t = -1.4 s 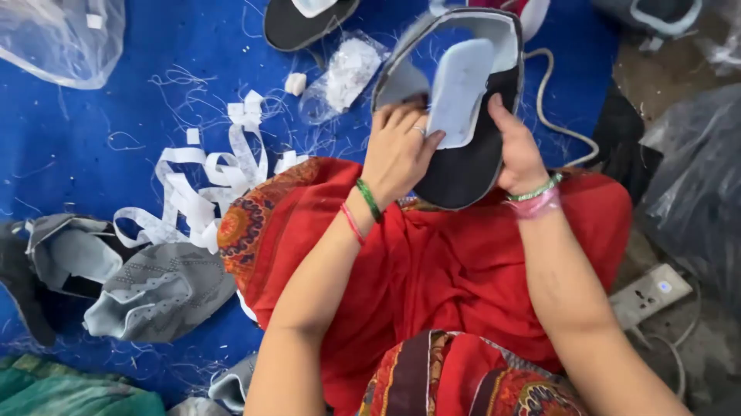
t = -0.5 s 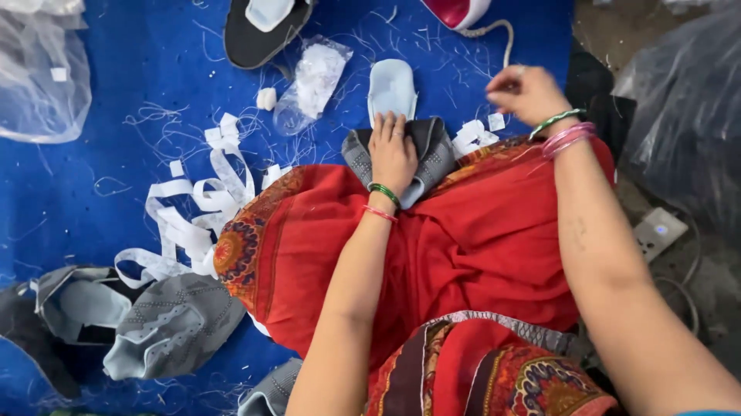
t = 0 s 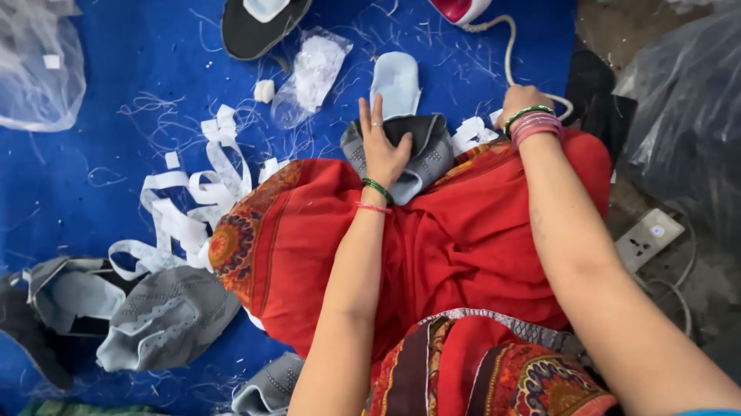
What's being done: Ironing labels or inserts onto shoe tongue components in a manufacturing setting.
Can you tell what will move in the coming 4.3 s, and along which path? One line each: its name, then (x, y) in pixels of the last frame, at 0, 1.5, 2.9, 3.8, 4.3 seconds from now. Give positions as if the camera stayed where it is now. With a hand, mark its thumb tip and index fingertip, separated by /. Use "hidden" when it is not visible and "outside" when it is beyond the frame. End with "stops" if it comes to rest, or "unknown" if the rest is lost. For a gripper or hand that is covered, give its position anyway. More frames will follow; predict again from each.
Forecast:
small white label: (498, 118) (398, 64) (394, 64) (396, 68) (396, 75)
left hand: (405, 134)/(375, 95) (390, 134)/(377, 94) (373, 130)/(363, 98) (374, 134)/(366, 102) (392, 112)/(389, 75)
right hand: (495, 125)/(512, 107) (399, 63)/(404, 59) (404, 62)/(404, 56) (397, 78)/(398, 62) (401, 77)/(397, 68)

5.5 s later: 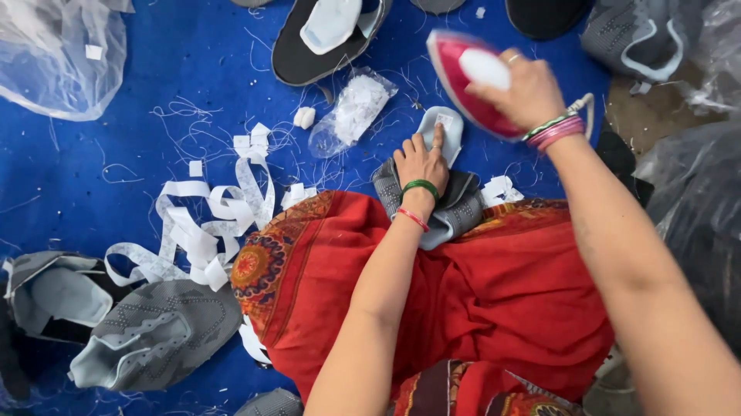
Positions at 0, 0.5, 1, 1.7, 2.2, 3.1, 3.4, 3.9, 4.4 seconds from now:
pink and white electric iron: (489, 87) (485, 104) (476, 117) (488, 110) (489, 137) (519, 51) (521, 63) stops
left hand: (436, 157)/(438, 125) (472, 186)/(445, 146) (470, 196)/(442, 156) (470, 209)/(447, 169) (472, 203)/(448, 162) (472, 210)/(448, 164) (472, 204)/(449, 161) (446, 212)/(438, 164) outside
right hand: (472, 79)/(497, 58) (443, 107)/(466, 91) (436, 120)/(457, 100) (441, 125)/(464, 105) (449, 140)/(472, 117) (499, 53)/(525, 49) (487, 100)/(524, 92) (444, 135)/(449, 138) (469, 162)/(468, 157)

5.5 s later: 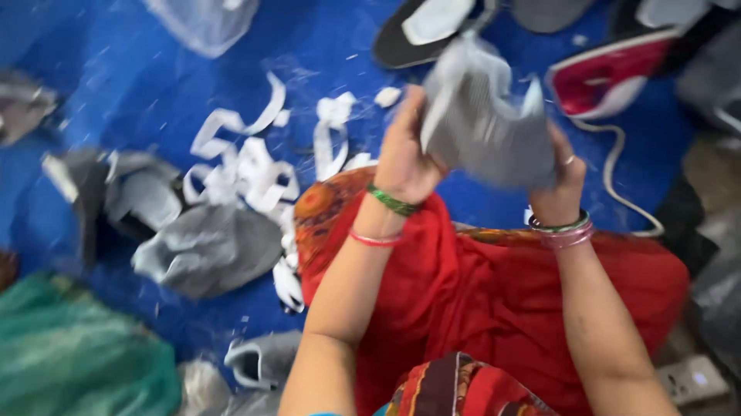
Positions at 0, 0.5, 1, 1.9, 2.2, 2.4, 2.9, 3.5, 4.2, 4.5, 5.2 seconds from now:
grey shoe upper with pale blue tongue: (486, 116) (549, 118) (486, 172) (486, 175) (488, 174) (488, 175) (479, 191) stops
left hand: (419, 90)/(454, 87) (556, 138)/(539, 114) (425, 112)/(423, 114) (413, 114)/(407, 108) (415, 111)/(405, 108) (410, 111)/(401, 115) (502, 136)/(501, 141) (500, 137)/(489, 142) (498, 137)/(490, 138) (499, 138)/(493, 139) (477, 163)/(490, 142)
right hand: (510, 166)/(535, 126) (607, 123)/(565, 106) (489, 202)/(489, 177) (483, 201)/(494, 173) (483, 201)/(494, 172) (486, 200)/(497, 174) (494, 191)/(517, 144) (488, 205)/(513, 144) (492, 204)/(517, 146) (485, 201)/(511, 134) (487, 206)/(508, 141)

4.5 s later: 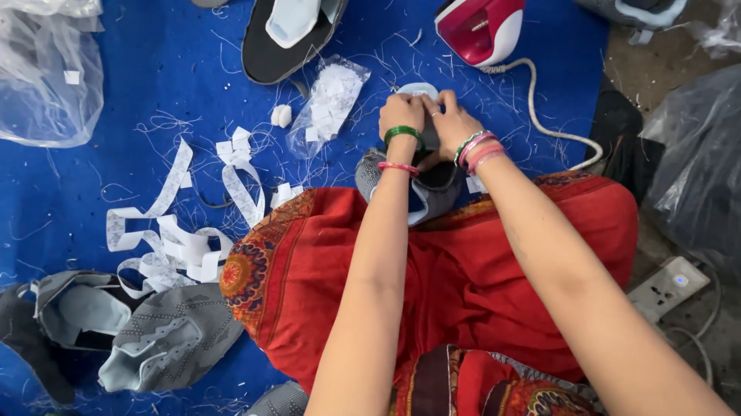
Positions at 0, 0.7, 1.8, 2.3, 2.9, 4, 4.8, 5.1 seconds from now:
grey shoe upper with pale blue tongue: (411, 164) (411, 164) (411, 164) (411, 164) (414, 150) (421, 160) (428, 168) (428, 168)
pink and white electric iron: (479, 30) (479, 30) (479, 30) (449, 89) (468, 87) (464, 87) (454, 104) (455, 105)
left hand: (416, 95)/(412, 97) (404, 130)/(408, 102) (406, 129)/(408, 95) (406, 128)/(410, 95) (462, 161)/(455, 127) (457, 167)/(465, 138) (458, 205)/(465, 173) (458, 206)/(465, 174)
right hand: (422, 169)/(423, 90) (427, 172)/(425, 97) (468, 69)/(512, 43) (422, 87)/(456, 58) (427, 83)/(457, 62) (425, 84)/(454, 58) (419, 107)/(449, 81) (417, 115)/(447, 88)

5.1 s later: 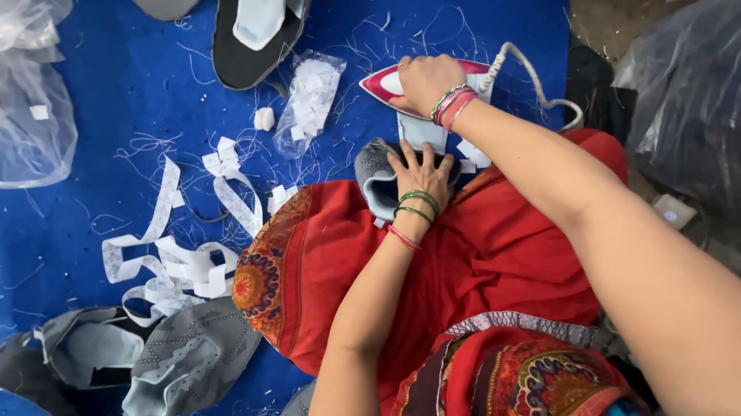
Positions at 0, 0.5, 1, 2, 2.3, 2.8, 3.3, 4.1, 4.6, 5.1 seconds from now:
grey shoe upper with pale blue tongue: (191, 358) (191, 358) (191, 358) (191, 358) (191, 358) (191, 358) (191, 358) (191, 358) (166, 374) (42, 269)
pink and white electric iron: (426, 89) (424, 89) (449, 9) outside stops
left hand: (448, 188)/(449, 155) (446, 190)/(446, 157) (446, 189)/(444, 154) (445, 185)/(444, 148) (442, 183)/(439, 150) (453, 175)/(443, 139) (478, 169)/(456, 128) unknown
right hand: (391, 105)/(416, 73) (389, 109)/(411, 71) outside/(460, 3) (417, 104)/(419, 94) (424, 100)/(424, 94) (428, 127)/(422, 93) (440, 95)/(441, 95) (451, 116)/(450, 104) (434, 98)/(436, 98) (414, 120)/(413, 115)

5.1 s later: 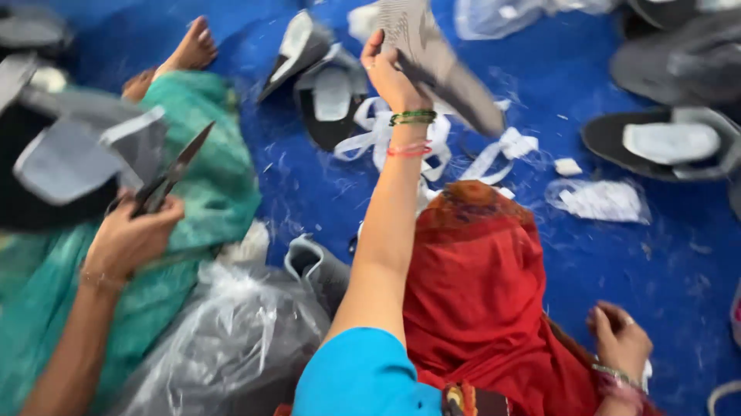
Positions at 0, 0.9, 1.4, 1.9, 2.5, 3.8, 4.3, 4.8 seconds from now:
grey shoe upper with pale blue tongue: (434, 60) (684, 329) (606, 332) (607, 324) (601, 325) (636, 339) stops
small white label: hidden hidden hidden hidden (521, 140) hidden (620, 289) (620, 291)
left hand: (395, 52)/(409, 54) (658, 307)/(674, 276) (632, 302)/(631, 292) (540, 168)/(535, 155) (524, 139)/(524, 134) (633, 224)/(636, 219) (619, 286)/(623, 282) (615, 290)/(621, 282)
right hand: (601, 313)/(601, 311) (721, 366)/(687, 328) (596, 355)/(609, 338) (564, 332)/(586, 325) (557, 323)/(577, 308) (562, 329)/(599, 308) (552, 329)/(608, 310) (554, 333)/(611, 313)

